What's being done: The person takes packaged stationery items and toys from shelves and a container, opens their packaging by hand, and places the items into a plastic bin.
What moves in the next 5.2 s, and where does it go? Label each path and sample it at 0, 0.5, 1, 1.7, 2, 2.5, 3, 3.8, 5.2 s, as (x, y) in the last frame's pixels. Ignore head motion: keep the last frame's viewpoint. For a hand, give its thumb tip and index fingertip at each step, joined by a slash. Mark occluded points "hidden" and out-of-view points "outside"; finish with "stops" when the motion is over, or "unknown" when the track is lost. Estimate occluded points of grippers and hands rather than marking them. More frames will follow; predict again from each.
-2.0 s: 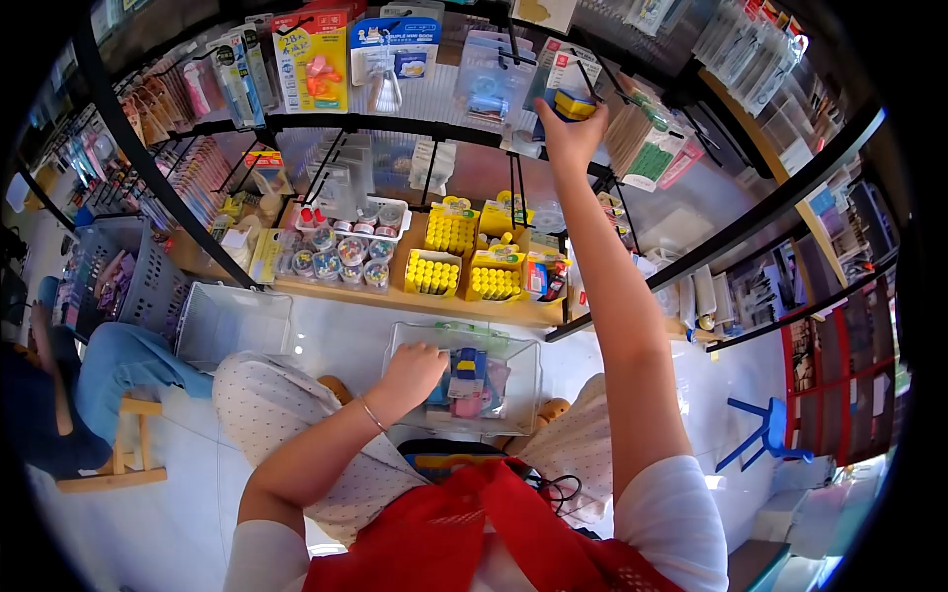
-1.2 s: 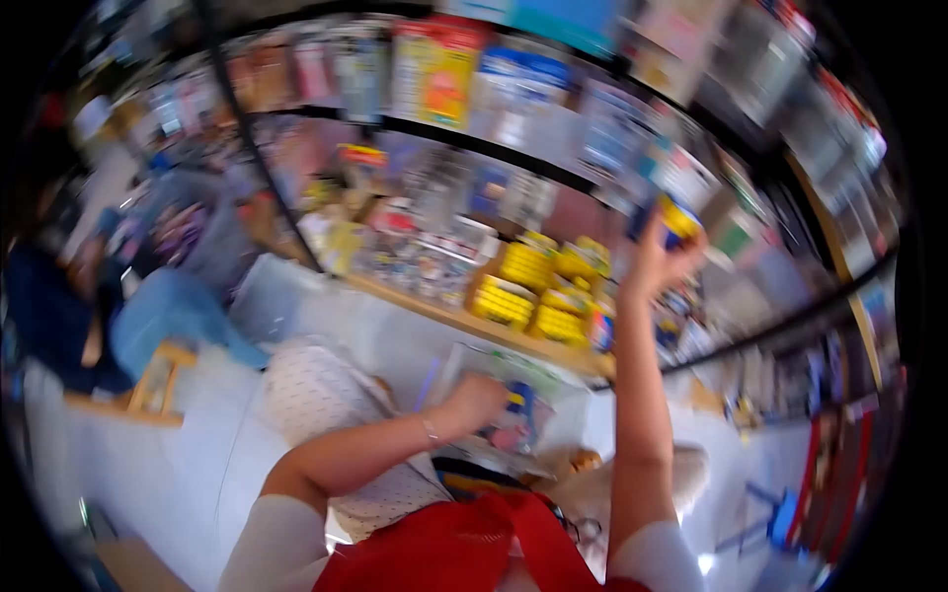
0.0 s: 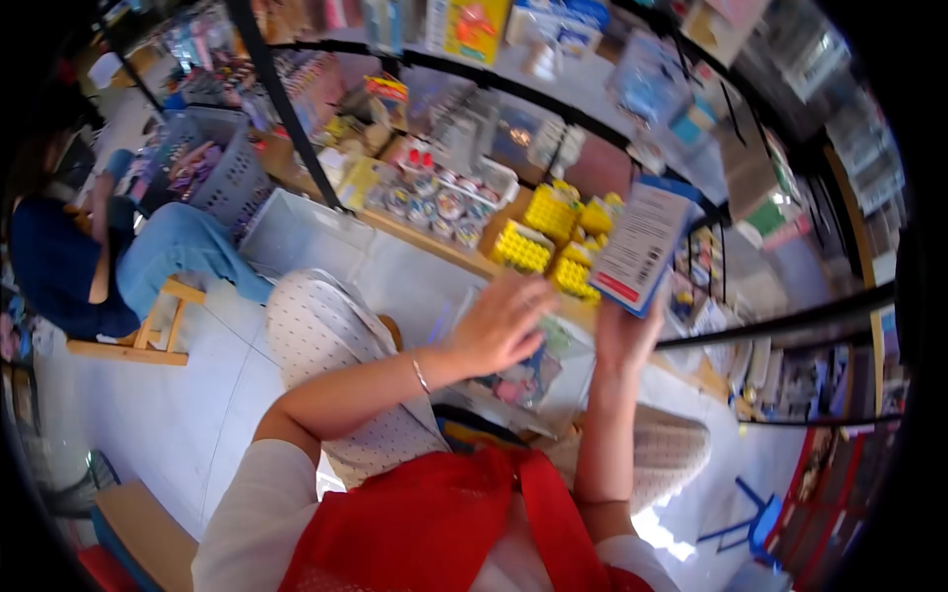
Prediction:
blue and yellow stamp blister pack: (641, 246) (564, 271) (548, 270) (526, 293) (530, 300) (533, 301) (540, 301) (527, 283) (565, 276)
left hand: (541, 334)/(555, 302) (543, 343)/(549, 296) (528, 289)/(534, 273) (498, 276)/(510, 292) (503, 278)/(511, 295) (506, 282)/(518, 292) (510, 285)/(513, 296) (507, 277)/(520, 286) (523, 306)/(521, 308)
right hand: (664, 282)/(649, 255) (582, 303)/(561, 280) (557, 297)/(575, 286) (562, 303)/(543, 298) (567, 302)/(546, 299) (572, 304)/(553, 296) (570, 304)/(555, 294) (535, 314)/(532, 314) (581, 307)/(559, 307)

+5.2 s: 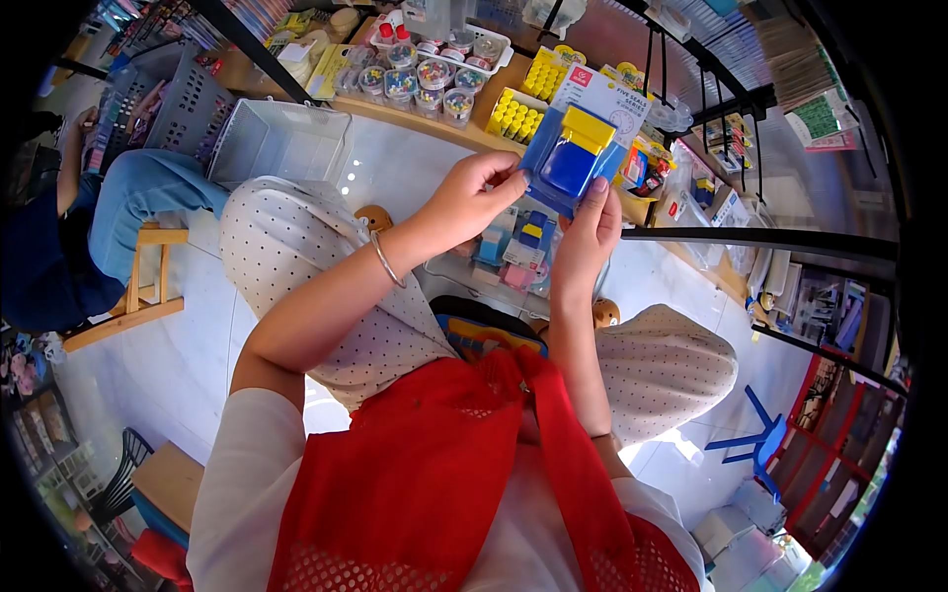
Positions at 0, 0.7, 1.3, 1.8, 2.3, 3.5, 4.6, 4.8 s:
blue and yellow stamp blister pack: (582, 144) (553, 154) (544, 155) (547, 170) (545, 172) (547, 176) (547, 168) (544, 167)
left hand: (529, 181)/(526, 184) (545, 202)/(542, 158) (534, 198)/(533, 162) (534, 209)/(535, 178) (534, 208)/(535, 180) (535, 216)/(535, 181) (540, 216)/(535, 170) (537, 213)/(534, 172)
right hand: (605, 184)/(576, 183) (567, 182)/(588, 149) (538, 218)/(616, 148) (531, 230)/(568, 166) (530, 225)/(567, 168) (520, 230)/(568, 166) (522, 219)/(566, 164) (518, 219)/(565, 162)

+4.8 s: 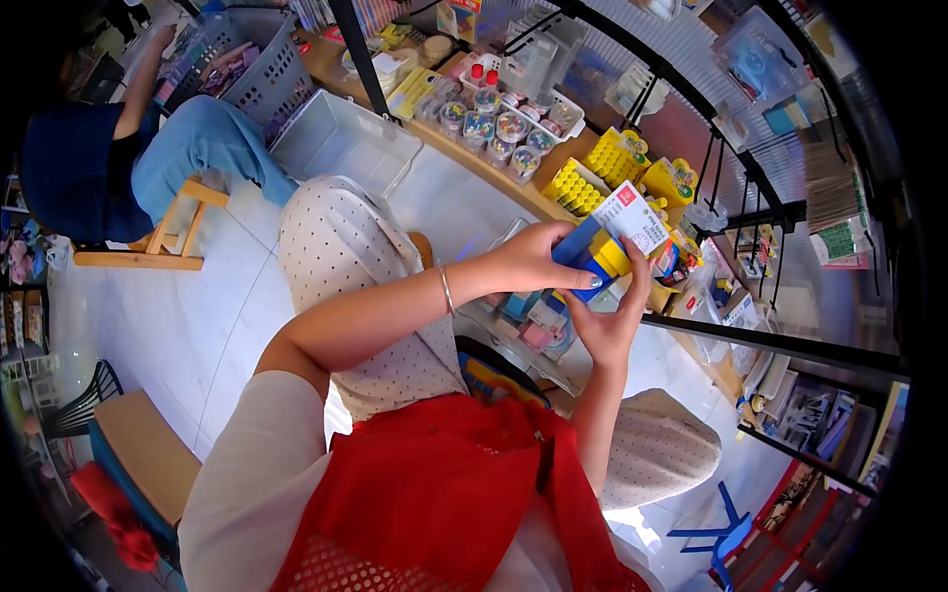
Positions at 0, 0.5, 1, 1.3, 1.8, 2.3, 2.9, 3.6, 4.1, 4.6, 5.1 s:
blue and yellow stamp blister pack: (607, 246) (570, 281) (550, 307) (554, 303) (570, 294) (577, 279) (588, 271) (638, 293) (821, 190) (799, 124) hidden
left hand: (594, 284)/(595, 247) (525, 294)/(510, 256) (501, 314)/(517, 287) (499, 310)/(516, 285) (501, 311)/(517, 286) (533, 295)/(556, 274) (572, 227)/(571, 223) (589, 269)/(595, 243) (594, 295)/(619, 260) (585, 295)/(612, 266) (576, 275)/(599, 247)
right hand: (573, 284)/(628, 246) (549, 304)/(587, 264) (526, 331)/(555, 292) (535, 326)/(565, 291) (549, 308)/(585, 286) (547, 304)/(584, 271) (552, 312)/(584, 271) (652, 251)/(642, 250) (857, 174)/(844, 172) (828, 100)/(824, 116) (707, 262)/(693, 258)

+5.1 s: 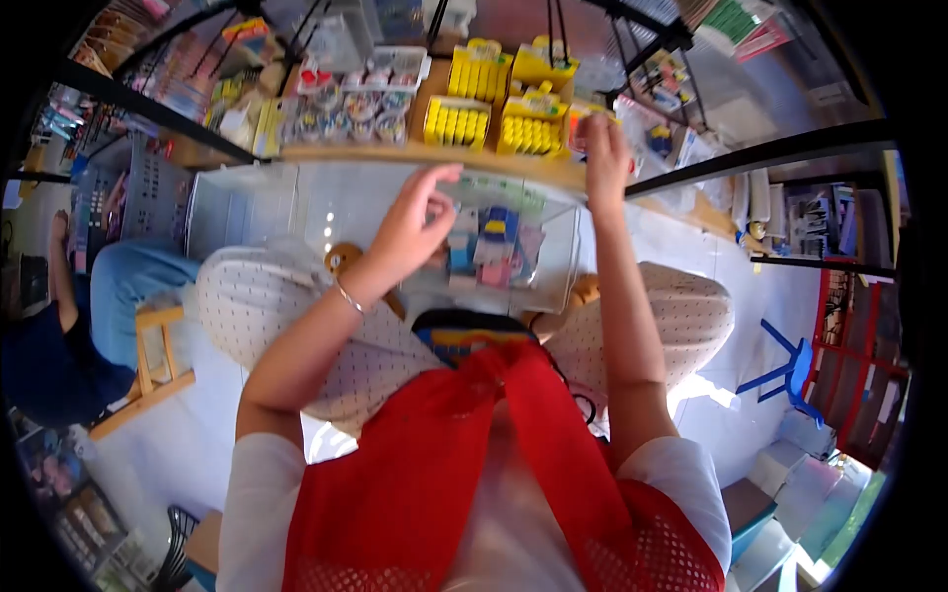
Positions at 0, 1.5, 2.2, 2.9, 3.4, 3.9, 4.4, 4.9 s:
blue and yellow stamp blister pack: (496, 229) (526, 144) outside outside stops
pink stamp blister pack: (493, 268) (493, 268) (493, 268) (493, 268) (493, 268) (494, 262) (492, 255) (497, 235)
left hand: (452, 210)/(459, 171) (460, 173)/(446, 154) (452, 188)/(449, 173) (451, 200)/(450, 183) (459, 188)/(461, 173) (425, 183)/(427, 170) (436, 189)/(435, 181) (440, 186)/(441, 172)
right hand: (594, 119)/(582, 122) (565, 114)/(559, 119) outside (616, 86)/(632, 66) (715, 22)/(774, 35) (493, 268)/(507, 247) (485, 267)/(508, 240) (496, 239)/(512, 215)

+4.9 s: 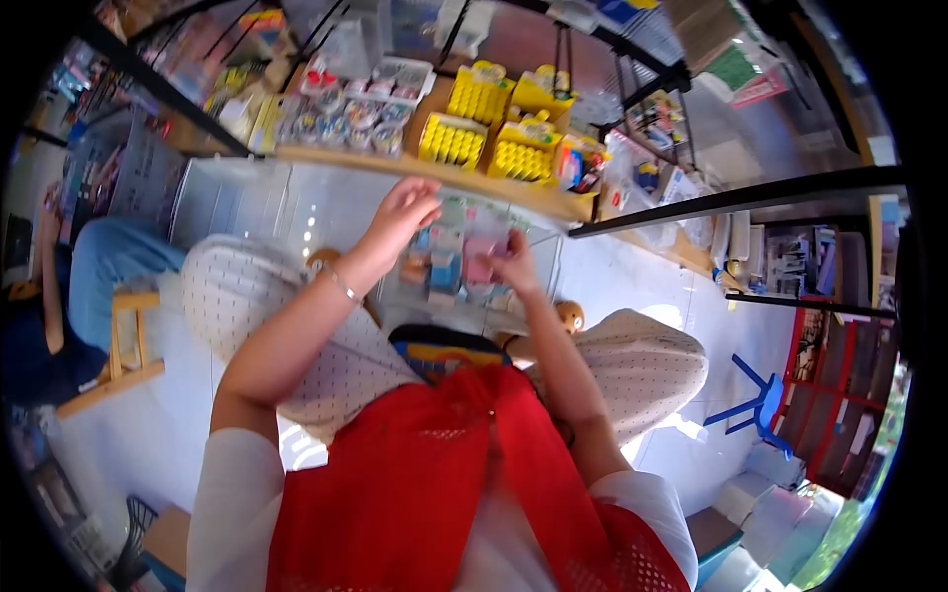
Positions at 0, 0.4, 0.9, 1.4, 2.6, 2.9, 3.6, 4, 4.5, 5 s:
pink stamp blister pack: (481, 256) (454, 262) (624, 72) (670, 3) outside outside stops
light blue stamp blister pack: (444, 263) hidden hidden hidden (444, 260) (441, 261) (484, 243) (624, 82) (642, 26) (648, 27)
left hand: (435, 202)/(436, 188) (450, 213)/(456, 206) (443, 207)/(431, 166) (448, 234)/(444, 190) (431, 213)/(432, 179) (432, 219)/(432, 184) (456, 208)/(453, 214) (436, 202)/(443, 174) (444, 208)/(452, 185) (454, 223)/(462, 197)
right hand: (481, 260)/(497, 237) (474, 263)/(480, 220) (670, 65)/(660, 65) outside (441, 281)/(458, 258) (430, 267)/(447, 244) (517, 234)/(501, 211) (700, 50)/(679, 62) outside outside

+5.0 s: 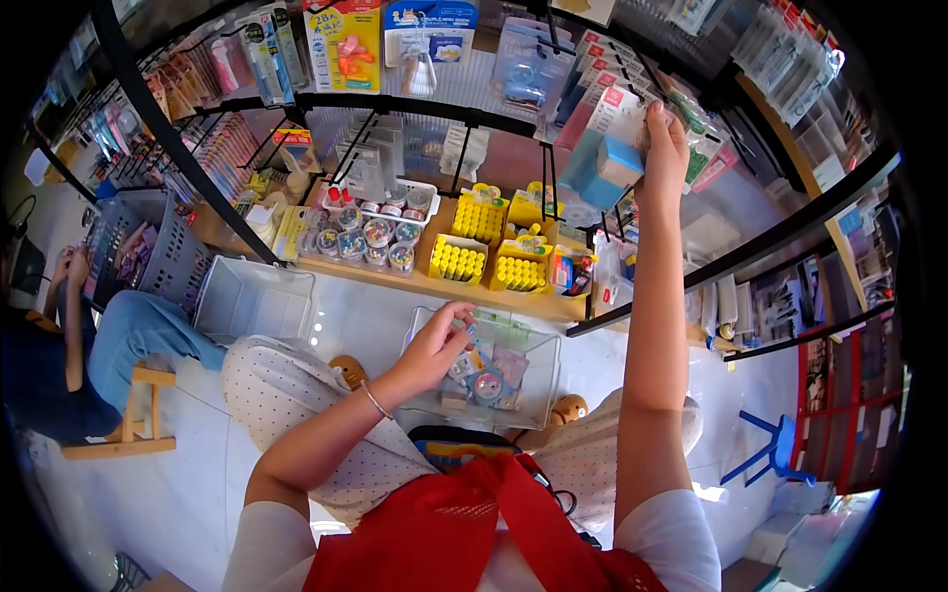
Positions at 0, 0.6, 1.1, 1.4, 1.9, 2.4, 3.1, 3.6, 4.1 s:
blue card with round pink cartoon item: (487, 385) (487, 385) (487, 385) (487, 385) (487, 385) (487, 385) (486, 383) (484, 346) (489, 345)
left hand: (469, 334)/(474, 312) (471, 336)/(476, 314) (474, 342)/(478, 319) (472, 343)/(478, 321) (473, 347)/(480, 324) (452, 322)/(457, 301) (442, 308)/(443, 295) (453, 315)/(448, 295) (453, 320)/(453, 314)
right hand: (658, 105)/(643, 105) (655, 97)/(642, 102) (649, 90)/(634, 97) (646, 90)/(632, 100) (663, 111)/(642, 111) (511, 344)/(516, 337) (489, 381)/(500, 377) (494, 350)/(499, 347) (482, 355)/(484, 349)

